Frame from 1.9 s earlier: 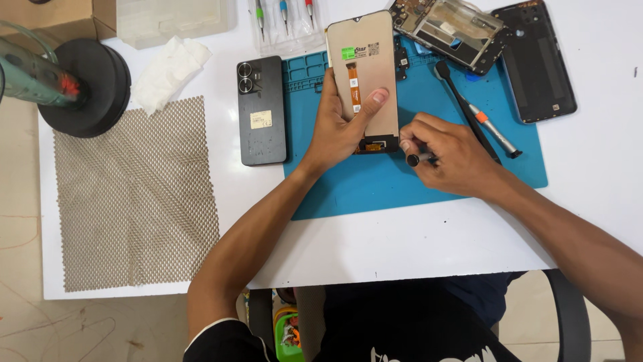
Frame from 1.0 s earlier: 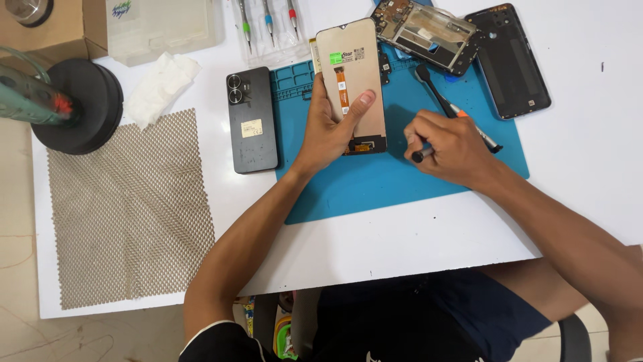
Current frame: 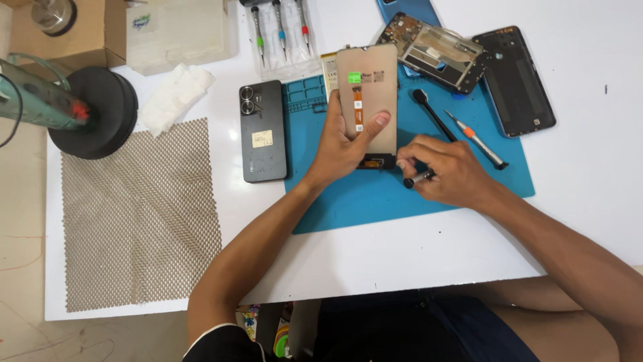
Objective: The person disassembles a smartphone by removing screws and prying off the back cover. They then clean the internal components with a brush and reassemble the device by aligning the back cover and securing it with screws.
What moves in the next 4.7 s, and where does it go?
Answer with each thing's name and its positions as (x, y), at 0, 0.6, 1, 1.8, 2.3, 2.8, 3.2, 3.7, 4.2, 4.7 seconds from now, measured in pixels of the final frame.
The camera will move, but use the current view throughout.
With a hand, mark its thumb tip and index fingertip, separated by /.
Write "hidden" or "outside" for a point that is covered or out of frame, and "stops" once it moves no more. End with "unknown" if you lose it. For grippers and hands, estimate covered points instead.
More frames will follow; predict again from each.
phone display panel with orange flex cable: (368, 104) (369, 105) (367, 106) (363, 107) (358, 112) (340, 154) (347, 120) (360, 83) (355, 116) (353, 151)
silver screwdriver with yellow band: (420, 177) (426, 173) (422, 168) (423, 160) (422, 154) (424, 134) (423, 134) (451, 108) (442, 115) (427, 137)
left hand: (383, 116)/(368, 91) (381, 115)/(367, 87) (377, 116)/(363, 84) (374, 117)/(362, 86) (372, 120)/(350, 89) (353, 150)/(335, 137) (359, 118)/(346, 105) (372, 81)/(355, 70) (366, 114)/(353, 103) (362, 151)/(352, 138)
right hand: (401, 164)/(403, 162) (408, 156)/(417, 160) (395, 169)/(395, 164) (395, 155)/(396, 152) (392, 154)/(394, 154) (390, 138)/(386, 137) (394, 132)/(388, 133) (414, 103)/(402, 102) (393, 131)/(388, 125) (388, 169)/(381, 151)

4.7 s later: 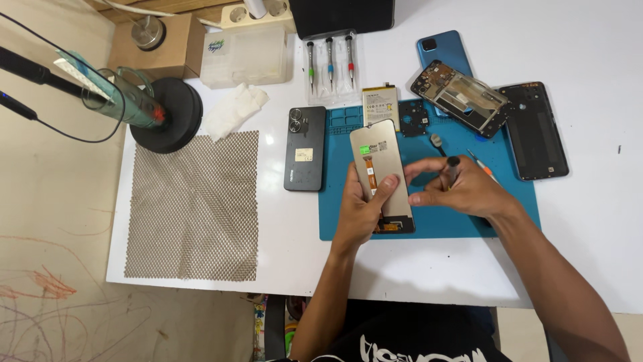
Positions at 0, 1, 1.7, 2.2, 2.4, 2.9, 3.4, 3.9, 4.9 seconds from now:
phone display panel with orange flex cable: (383, 176) (391, 158) (393, 153) (400, 154) (401, 151) (406, 153) (410, 160) stops
silver screwdriver with yellow band: (451, 172) (453, 140) (462, 136) (467, 140) (464, 143) (462, 146) (463, 162) (495, 157) (472, 172)
left hand: (391, 178)/(382, 164) (403, 163)/(389, 132) (408, 161)/(397, 131) (410, 164)/(398, 129) (405, 162)/(399, 131) (400, 160)/(411, 135) (411, 170)/(419, 138) (411, 165)/(420, 135) (414, 170)/(424, 140)
right hand: (412, 196)/(407, 179) (415, 142)/(409, 138) (428, 132)/(421, 140) (435, 130)/(427, 140) (428, 135)/(427, 128) (429, 136)/(435, 116) (421, 155)/(432, 123) (520, 126)/(480, 123) (448, 151)/(467, 154)

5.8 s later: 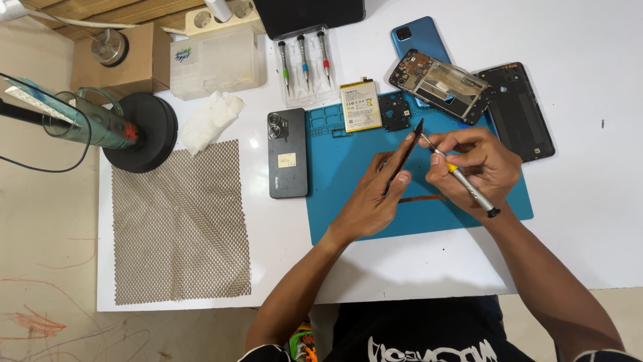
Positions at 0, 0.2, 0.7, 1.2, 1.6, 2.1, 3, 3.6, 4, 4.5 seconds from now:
silver screwdriver with yellow band: (458, 174) (458, 176) (460, 177) (462, 183) (460, 184) (484, 171) (462, 175) (456, 180) (450, 193) (448, 170)
left hand: (405, 172)/(409, 137) (407, 173)/(411, 137) (409, 175)/(412, 138) (412, 177)/(411, 138) (411, 176)/(406, 137) (410, 177)/(406, 138) (407, 178)/(404, 141) (408, 178)/(405, 139) (402, 173)/(396, 135) (401, 170)/(398, 133)
right hand: (430, 154)/(450, 162) (429, 157)/(452, 164) (431, 162)/(453, 165) (432, 164)/(454, 166) (422, 171)/(437, 173) (451, 149)/(468, 153) (429, 157)/(450, 163) (423, 161)/(443, 166) (410, 170)/(430, 178) (418, 149)/(438, 156)

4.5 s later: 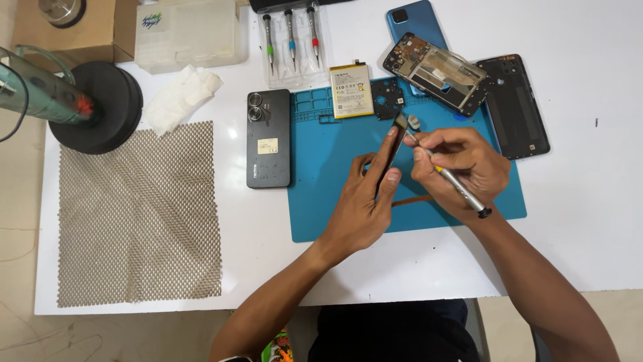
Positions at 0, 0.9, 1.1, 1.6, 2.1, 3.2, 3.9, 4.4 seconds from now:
phone display panel with orange flex cable: (388, 159) (380, 145) (379, 146) (376, 145) (378, 150) (377, 148) stops
silver screwdriver with yellow band: (445, 174) (447, 172) (444, 171) (425, 184) (422, 187) (429, 177) (424, 184) (410, 192)
left hand: (396, 172)/(393, 132) (394, 170)/(387, 128) (393, 168)/(387, 128) (389, 164)/(383, 124) (389, 165)/(381, 123) (381, 166)/(382, 124) (377, 168)/(380, 122) (371, 170)/(375, 118)
right hand: (415, 151)/(436, 158) (416, 146)/(432, 153) (414, 148)/(430, 152) (396, 165)/(413, 169) (392, 170)/(407, 171) (394, 161)/(407, 166) (391, 170)/(407, 173) (377, 178)/(393, 181)

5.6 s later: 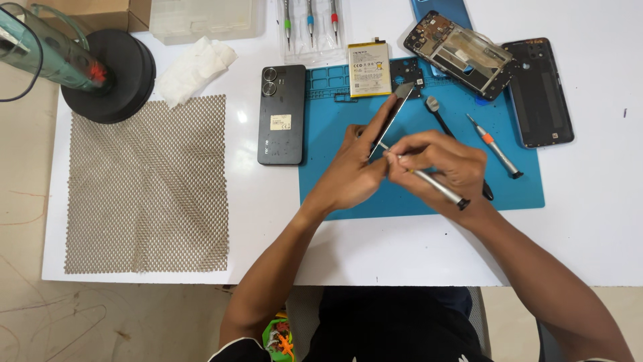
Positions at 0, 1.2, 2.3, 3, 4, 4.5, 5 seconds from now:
phone display panel with orange flex cable: (387, 126) (382, 135) (377, 136) stops
silver screwdriver with yellow band: (423, 175) (423, 176) (404, 200) (402, 201) (404, 194) (403, 205) (406, 207)
left hand: (391, 161)/(393, 96) (377, 121)/(393, 98) (374, 119)/(389, 98) (372, 114)/(384, 93) stops
right hand: (389, 164)/(404, 164) (387, 166)/(400, 166) (368, 191)/(383, 189) (366, 194)/(380, 192) (366, 191)/(382, 190) (366, 198)/(386, 199) (367, 201)/(386, 202)

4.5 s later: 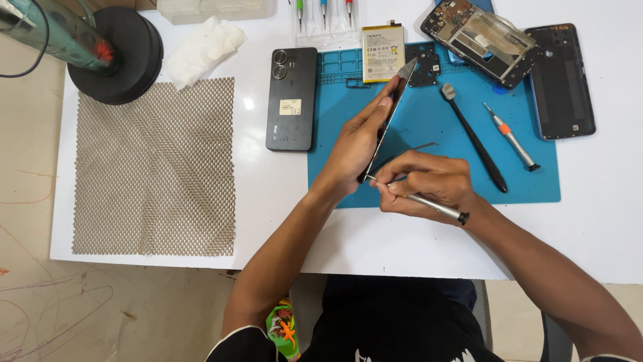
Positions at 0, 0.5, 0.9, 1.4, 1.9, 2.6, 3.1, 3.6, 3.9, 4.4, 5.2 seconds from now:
phone display panel with orange flex cable: (388, 121) (388, 122) (390, 122) (391, 120) (392, 123) (399, 129) (397, 129) (400, 128) (398, 129) (398, 132) (391, 130)
silver screwdriver with yellow band: (417, 197) (420, 199) (421, 197) (423, 181) (425, 191) (455, 153) (437, 178) (462, 152) (457, 152) (442, 185) (420, 196)
left hand: (387, 99)/(398, 80) (388, 100)/(399, 82) (390, 97)/(401, 80) (391, 100)/(402, 84) (391, 103)/(402, 90) (399, 107)/(414, 93) (397, 109)/(410, 94) (399, 111)/(411, 100) (399, 108)/(412, 94) (400, 109)/(413, 94) (393, 104)/(404, 90)
right hand: (377, 188)/(399, 190) (379, 191)/(399, 193) (380, 191)/(400, 190) (381, 179)/(394, 183) (386, 181)/(401, 182) (409, 146)/(428, 153) (396, 167)/(413, 169) (417, 139)/(431, 143) (415, 140)/(428, 138) (401, 179)/(409, 171) (381, 187)/(401, 184)

